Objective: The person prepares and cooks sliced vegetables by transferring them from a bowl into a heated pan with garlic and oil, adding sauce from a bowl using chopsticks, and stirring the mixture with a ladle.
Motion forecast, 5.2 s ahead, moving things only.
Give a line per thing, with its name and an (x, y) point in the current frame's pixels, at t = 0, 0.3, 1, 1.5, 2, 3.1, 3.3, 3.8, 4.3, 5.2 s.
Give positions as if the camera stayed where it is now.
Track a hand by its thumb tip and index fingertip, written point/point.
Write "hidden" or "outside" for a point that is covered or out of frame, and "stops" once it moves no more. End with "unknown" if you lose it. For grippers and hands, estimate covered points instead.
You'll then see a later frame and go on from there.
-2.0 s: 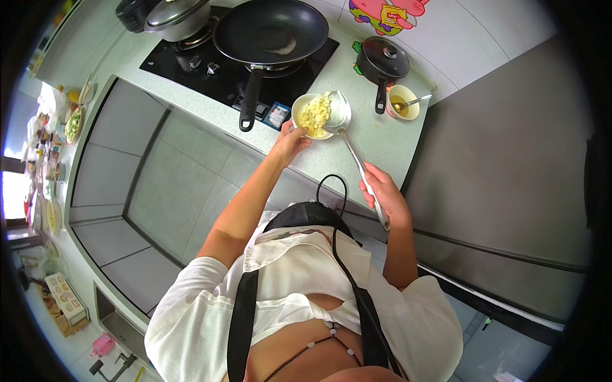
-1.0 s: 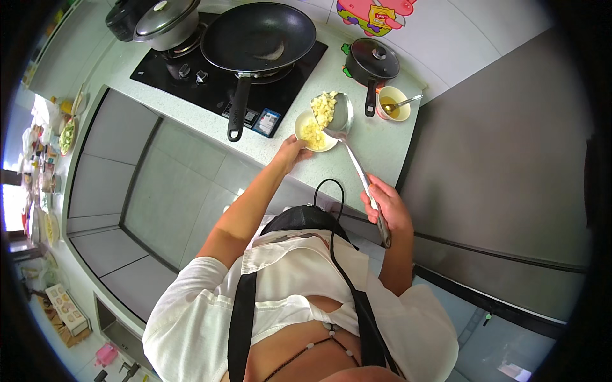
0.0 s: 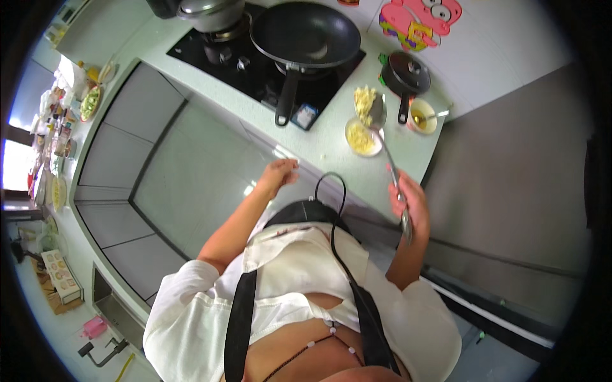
long metal spatula: (391, 162) (392, 172) (396, 183) (393, 184) (394, 182) (380, 147) (372, 133) (328, 109) (350, 119) (374, 129)
scoop of chopped garlic: (364, 102) (364, 109) (375, 127) (374, 129) (373, 127) (353, 84) (335, 69) (275, 51) (304, 53) (337, 59)
left hand: (292, 166)/(296, 163) (308, 168)/(307, 162) (320, 158)/(325, 154) (359, 129)/(363, 125) (348, 130)/(349, 128) (217, 162)/(218, 158) (204, 163)/(205, 158) (174, 191)/(173, 186) (179, 181)/(180, 176) (191, 180)/(193, 175)
right hand: (402, 178)/(389, 168) (402, 186)/(389, 176) (405, 200)/(395, 189) (400, 198)/(390, 189) (401, 197)/(392, 188) (390, 170)/(381, 155) (385, 155)/(375, 139) (341, 123)/(327, 110) (362, 136)/(351, 121) (383, 141)/(370, 129)

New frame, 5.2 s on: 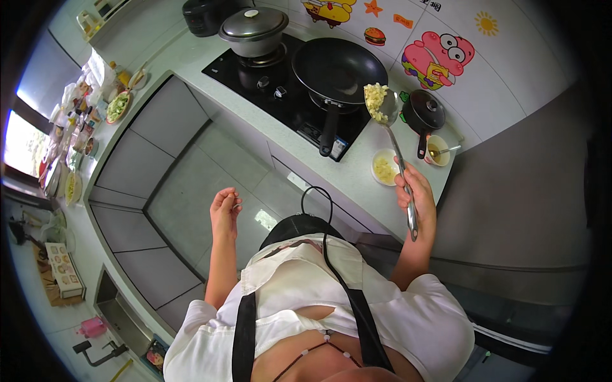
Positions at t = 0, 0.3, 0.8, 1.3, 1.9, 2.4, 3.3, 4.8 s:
long metal spatula: (401, 160) (407, 161) (423, 168) (421, 167) (420, 162) (422, 157) (429, 151) (430, 164)
black wok: (339, 73) (339, 73) (339, 73) (343, 72) (347, 70) (343, 68) (354, 67) (347, 64)
scoop of chopped garlic: (375, 100) (385, 103) (403, 112) (407, 111) (408, 102) (413, 97) (420, 89) (424, 101)
left hand: (231, 194)/(232, 190) (256, 184)/(257, 180) (309, 131)/(318, 137) (336, 137)/(328, 140) (324, 137)/(318, 139) (315, 119)/(308, 121) (317, 116)/(315, 118) (324, 121)/(320, 122)
right hand: (408, 170)/(397, 160) (415, 172)/(404, 162) (429, 181)/(418, 171) (426, 184)/(417, 173) (425, 177)/(417, 165) (426, 173)/(417, 161) (435, 170)/(426, 157) (432, 184)/(426, 170)

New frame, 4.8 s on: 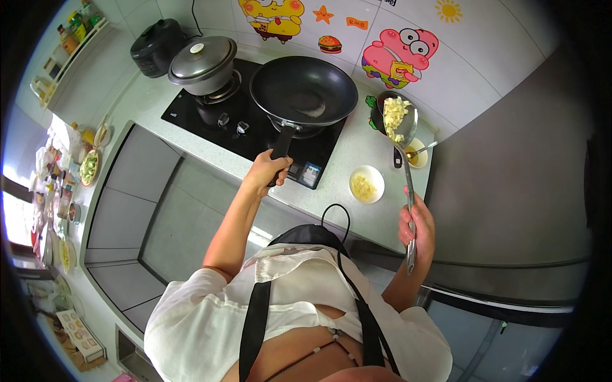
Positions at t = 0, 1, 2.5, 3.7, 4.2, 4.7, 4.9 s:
long metal spatula: (409, 183) (407, 185) (400, 187) (381, 179) (381, 177) stops
scoop of chopped garlic: (394, 117) (386, 123) (376, 125) (350, 122) stops
left hand: (291, 159)/(287, 160) (312, 168)/(307, 170) (314, 160)/(313, 166) (252, 209)/(257, 206) (254, 206)/(259, 203) unknown
right hand: (415, 206)/(407, 190) (415, 206)/(404, 191) (409, 205)/(398, 191) (391, 192)/(377, 181) (391, 190)/(379, 178) stops

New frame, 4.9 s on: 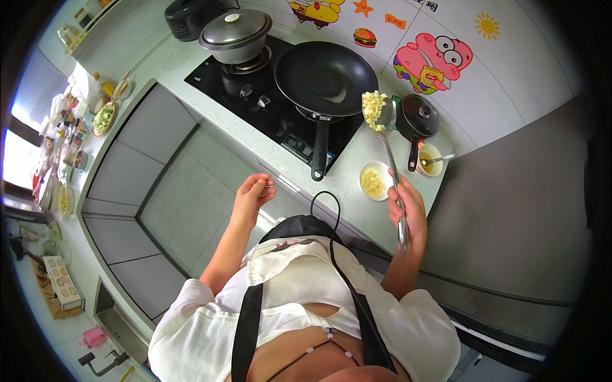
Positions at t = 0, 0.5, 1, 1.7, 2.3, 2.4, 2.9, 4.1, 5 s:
long metal spatula: (394, 170) (371, 114) (368, 112) (375, 103) (367, 94) (363, 91) (366, 118) (359, 112) (373, 121)
scoop of chopped garlic: (373, 109) (349, 88) (338, 93) (338, 91) (325, 80) (327, 78) (322, 94) (311, 87) (313, 92)
left hand: (262, 179)/(268, 177) (250, 180)/(256, 177) (251, 179)/(257, 176) (247, 206)/(252, 203) (226, 230)/(230, 226) (225, 218)/(229, 214) (235, 181)/(241, 180) (232, 186)/(238, 184) (236, 195)/(241, 195)
right hand: (401, 184)/(391, 171) (368, 129)/(371, 114) (372, 130)/(375, 113) (397, 114)/(391, 106) (382, 110)/(378, 101) (375, 105)/(371, 99) (383, 140)/(380, 127) (374, 129)/(375, 119) (394, 143)/(391, 130)

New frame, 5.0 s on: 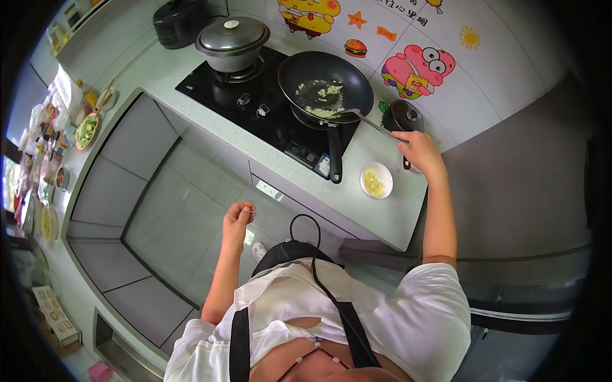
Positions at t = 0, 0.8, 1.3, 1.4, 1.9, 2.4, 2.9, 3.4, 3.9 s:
long metal spatula: (378, 127) (350, 114) (355, 103) (357, 97) (369, 114) (363, 103) (369, 116) (365, 106) (367, 117)
right hand: (398, 145)/(394, 135) (373, 130)/(367, 118) (369, 122)/(368, 111) (365, 114)/(364, 104) (390, 128)/(385, 118) (372, 119)/(371, 110) (388, 132)/(383, 121) (377, 122)/(376, 113) (384, 134)/(381, 123)

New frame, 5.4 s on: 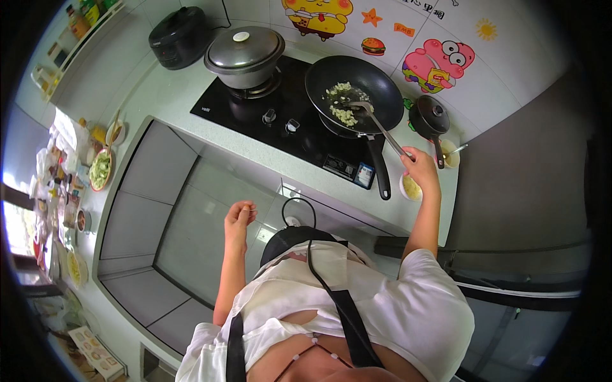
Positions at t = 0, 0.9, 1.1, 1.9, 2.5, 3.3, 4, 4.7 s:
long metal spatula: (384, 133) (347, 117) (347, 117) hidden hidden hidden hidden hidden
green seasoning bottle with yellow cap: (90, 11) (90, 11) (90, 11) (90, 11) (90, 11) (97, 6) (77, 44) (98, 118)
scoop of chopped garlic: (343, 103) (302, 99) (302, 99) hidden hidden hidden hidden hidden
left hand: (246, 206)/(251, 204) (163, 194)/(168, 192) (143, 210)/(148, 207) (105, 210)/(108, 208) (73, 145)/(76, 141) (80, 108)/(83, 105) (75, 112)/(77, 109) (104, 114)/(101, 117)
right hand: (402, 157)/(404, 149) (299, 131)/(304, 137) (201, 149)/(205, 154) (120, 132)/(120, 128) (96, 48)/(100, 42) (101, 10)/(110, 0) (96, 46)/(103, 25) (128, 131)/(125, 109)

